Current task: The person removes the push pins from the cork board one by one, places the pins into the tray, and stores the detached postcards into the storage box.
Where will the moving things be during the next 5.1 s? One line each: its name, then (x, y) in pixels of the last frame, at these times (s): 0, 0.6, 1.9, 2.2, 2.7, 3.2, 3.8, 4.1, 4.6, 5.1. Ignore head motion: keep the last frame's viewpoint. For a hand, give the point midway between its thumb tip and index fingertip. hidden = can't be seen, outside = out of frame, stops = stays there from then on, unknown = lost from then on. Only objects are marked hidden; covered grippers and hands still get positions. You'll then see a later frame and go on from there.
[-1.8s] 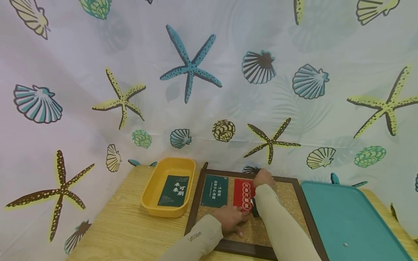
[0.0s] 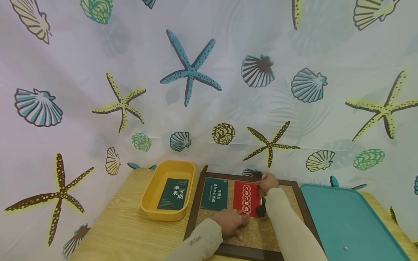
small push pin: hidden hidden (258, 180) (258, 179) (258, 179) (259, 179) (261, 179) (265, 180) (282, 185) (309, 204)
right hand: (258, 179) (260, 179) (259, 178) (258, 177) (258, 177) (262, 176) (265, 177) (269, 177) (287, 184) (312, 201)

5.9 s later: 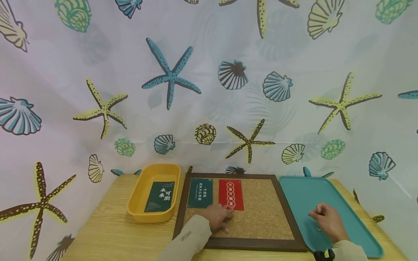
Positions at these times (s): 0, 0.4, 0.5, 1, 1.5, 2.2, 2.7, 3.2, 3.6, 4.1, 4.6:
left hand: (233, 219) (233, 219) (233, 219) (232, 220) (233, 219) (232, 219) (233, 219) (233, 219) (232, 220) (233, 213) (230, 192)
right hand: (310, 209) (312, 210) (313, 210) (312, 210) (309, 209) (304, 208) (301, 207) (296, 206) (286, 204) (266, 211) (254, 221)

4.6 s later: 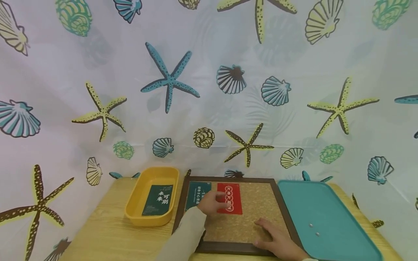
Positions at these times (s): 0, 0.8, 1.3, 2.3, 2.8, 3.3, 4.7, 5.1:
red postcard: (229, 198) (229, 198) (229, 198) (229, 199) (229, 198) (229, 198) (233, 196) (236, 193)
left hand: (229, 196) (220, 181) (220, 183) (220, 184) (221, 184) (222, 184) (225, 185) (229, 189)
right hand: (253, 226) (246, 232) (242, 228) unknown

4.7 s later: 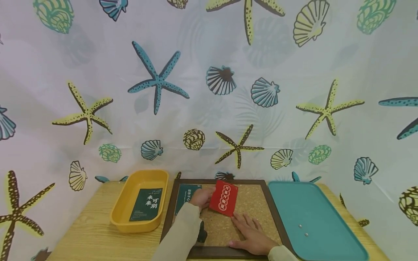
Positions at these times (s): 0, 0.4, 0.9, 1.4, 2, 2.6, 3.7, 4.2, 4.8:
red postcard: (224, 198) (227, 195) (228, 192) (215, 187) (187, 181) (157, 182) (140, 200) (145, 209) (145, 209)
left hand: (216, 187) (220, 191) (217, 191) (205, 187) (178, 182) (150, 183) (134, 193) stops

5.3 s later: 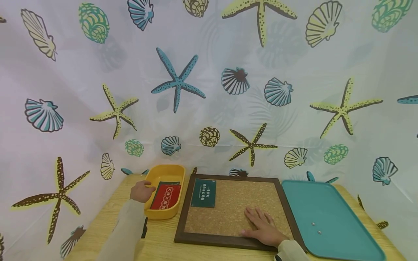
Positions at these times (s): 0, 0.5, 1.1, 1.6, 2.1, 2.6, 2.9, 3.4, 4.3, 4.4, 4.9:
left hand: (156, 183) (158, 182) (176, 180) (191, 188) (205, 206) (209, 215) stops

